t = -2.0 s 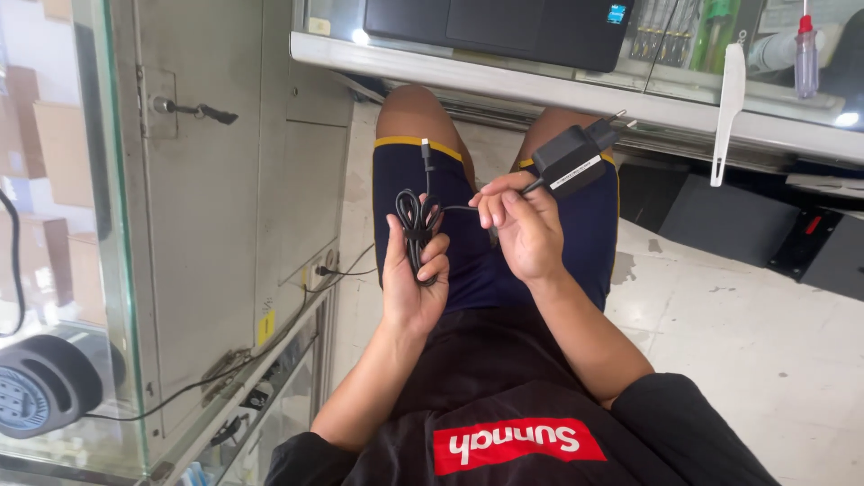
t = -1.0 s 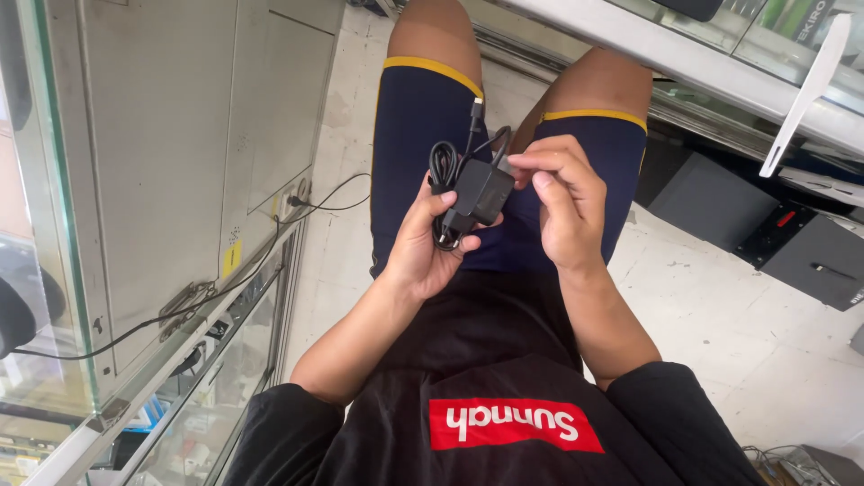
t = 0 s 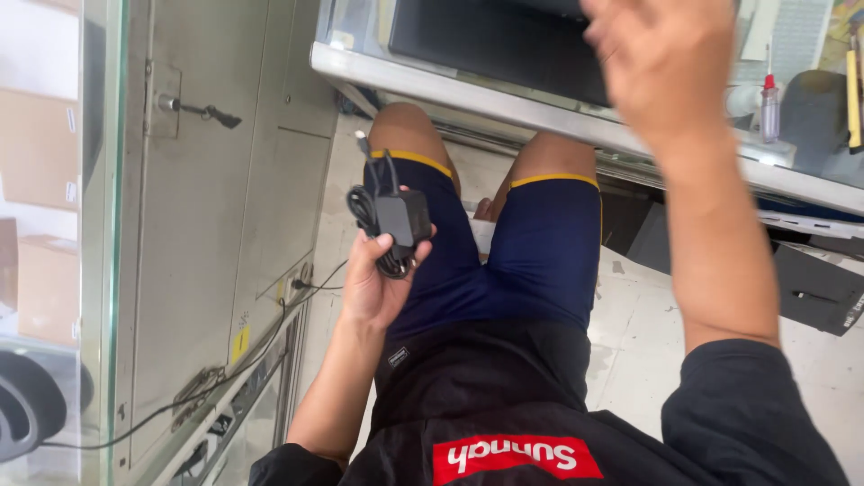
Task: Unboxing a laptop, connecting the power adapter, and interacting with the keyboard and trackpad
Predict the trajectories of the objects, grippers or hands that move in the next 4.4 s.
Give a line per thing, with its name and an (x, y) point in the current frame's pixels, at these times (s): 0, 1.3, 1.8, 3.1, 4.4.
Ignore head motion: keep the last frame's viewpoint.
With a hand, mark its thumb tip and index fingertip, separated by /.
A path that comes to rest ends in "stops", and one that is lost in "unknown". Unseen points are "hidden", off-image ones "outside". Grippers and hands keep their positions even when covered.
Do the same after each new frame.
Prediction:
black USB-C charger with coiled cable: (396, 220) (422, 26) (197, 304) (647, 66) outside
black Zyrex Chromebook with white label: hidden (542, 32) (312, 208) (621, 132) outside
left hand: (392, 235)/(401, 197) (444, 34)/(393, 21) (235, 258)/(180, 215) (587, 84)/outside outside

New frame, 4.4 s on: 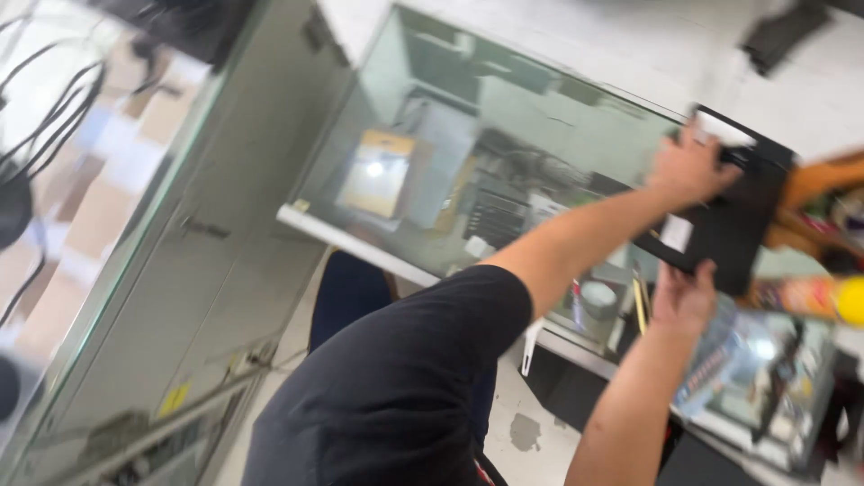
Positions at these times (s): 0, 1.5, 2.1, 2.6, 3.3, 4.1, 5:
black USB-C charger with coiled cable: (736, 169) (669, 217) stops
black Zyrex Chromebook with white label: (722, 200) (691, 229) stops
dark brown ASUS laptop: (175, 24) (175, 24) outside outside outside (395, 246) (437, 220)
black power adapter with yellow sticker and cable: hidden outside outside outside (109, 16) (76, 22) (76, 22)
left hand: (737, 170)/(717, 146) (218, 1)/outside (140, 6)/outside outside (131, 30)/(96, 8) (325, 259)/(339, 172) (467, 168)/(461, 148)
right hand: (712, 262)/(697, 243) (327, 144)/(335, 133) outside outside (326, 45)/(353, 45) (521, 414)/(479, 297) (466, 275)/(455, 259)

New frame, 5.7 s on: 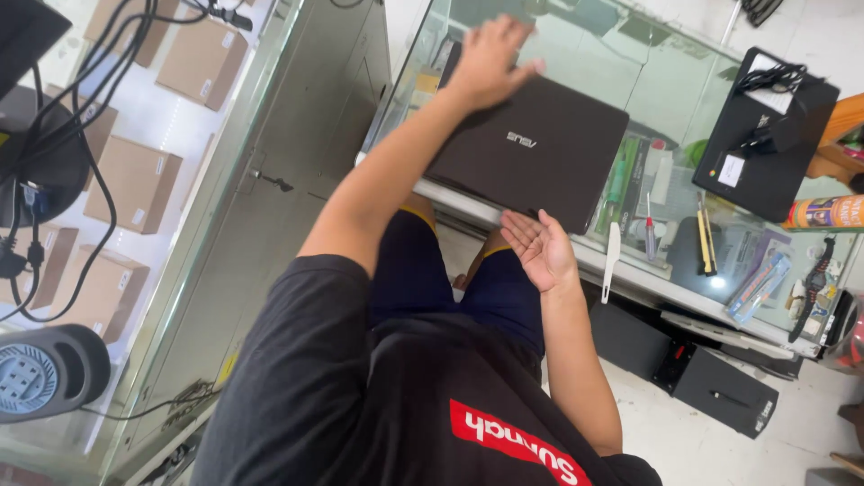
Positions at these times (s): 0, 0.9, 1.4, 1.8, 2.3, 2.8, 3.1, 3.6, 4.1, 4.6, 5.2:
black power adapter with yellow sticker and cable: hidden hidden hidden hidden hidden hidden hidden hidden hidden (338, 297) (444, 477)
left hand: (537, 64)/(528, 36) (423, 172)/(417, 150) (419, 177)/(417, 160) (417, 196)/(418, 167) (418, 195)/(420, 166) (416, 192)/(417, 163) (412, 181)/(404, 152) unknown
right hand: (541, 212)/(513, 215) (553, 137)/(562, 124) unknown

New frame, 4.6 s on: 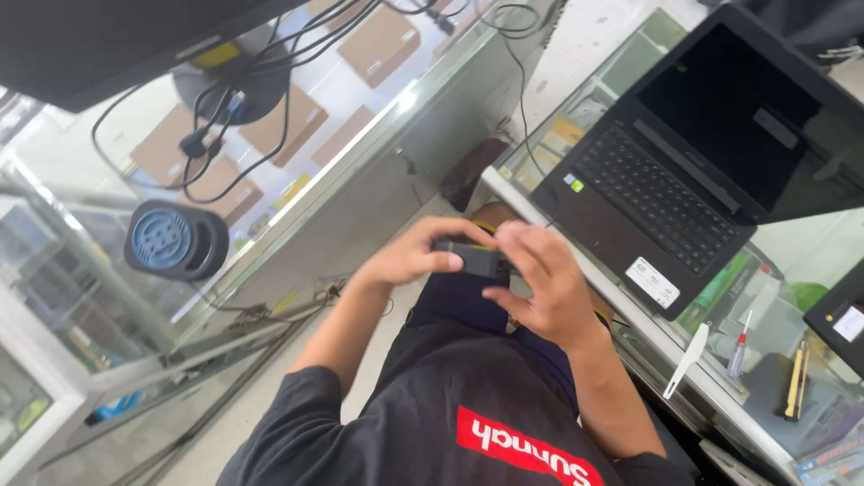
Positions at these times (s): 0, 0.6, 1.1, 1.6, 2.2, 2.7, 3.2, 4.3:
black power adapter with yellow sticker and cable: (475, 261) (552, 449) (489, 313) (440, 205) (154, 201) (159, 214) (154, 220) (154, 220)
left hand: (463, 259)/(493, 236) (444, 218)/(487, 233) (386, 212)/(394, 220) (410, 277)/(416, 283) (373, 271)/(383, 262) (356, 271)/(364, 269) (349, 277)/(361, 270) (306, 322)/(283, 300)
right hand: (486, 288)/(510, 235) (561, 444)/(526, 408) outside (439, 228)/(454, 186) (158, 212)/(112, 201) (166, 221)/(115, 212) (354, 182)/(343, 173) (396, 244)/(382, 239)

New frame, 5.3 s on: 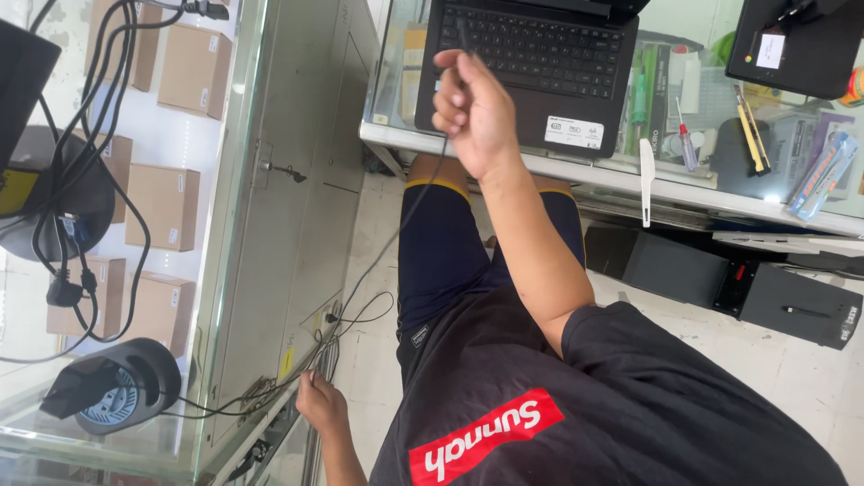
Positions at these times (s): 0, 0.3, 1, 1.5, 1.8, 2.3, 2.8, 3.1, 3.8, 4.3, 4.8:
left hand: (309, 374)/(320, 382) (355, 337)/(318, 322) (430, 158)/(424, 153) (376, 43)/(378, 45) (400, 2)/(400, 2) outside (404, 2)/(403, 1) outside outside outside/(409, 1) outside
right hand: (458, 58)/(436, 62) (459, 84)/(439, 79) (430, 170)/(435, 161) (544, 137)/(545, 129) (603, 110)/(606, 102) (596, 71)/(589, 55) (602, 72)/(607, 56) (599, 68)/(601, 57) stops

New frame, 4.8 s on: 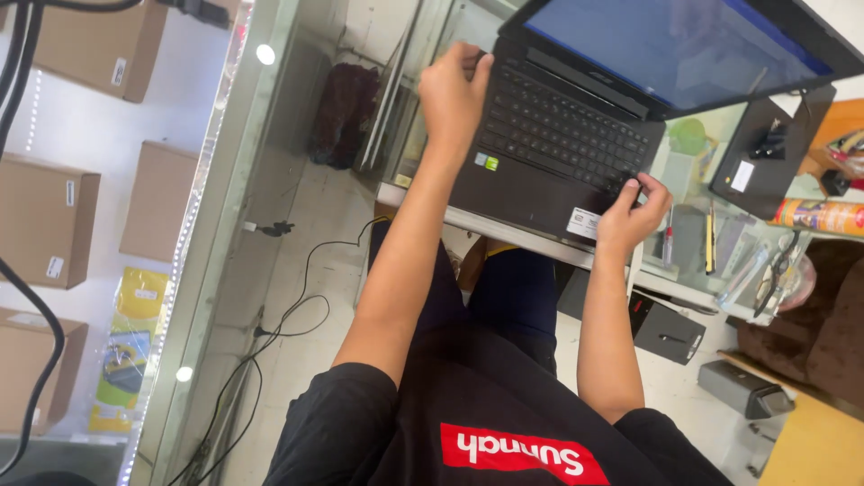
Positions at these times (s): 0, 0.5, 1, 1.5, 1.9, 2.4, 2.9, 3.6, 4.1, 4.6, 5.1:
left hand: (488, 57)/(479, 57) (496, 78)/(473, 55) (470, 299)/(451, 276) (481, 293)/(462, 267) (461, 285)/(438, 261) (455, 279)/(431, 256) stops
right hand: (637, 183)/(641, 177) (653, 203)/(661, 191) (629, 228)/(639, 209) (621, 227)/(633, 208) (614, 223)/(627, 203) (607, 222)/(622, 202) (606, 222)/(622, 202) (628, 229)/(654, 213) (604, 220)/(629, 196) (605, 223)/(623, 201) (606, 222)/(621, 200)

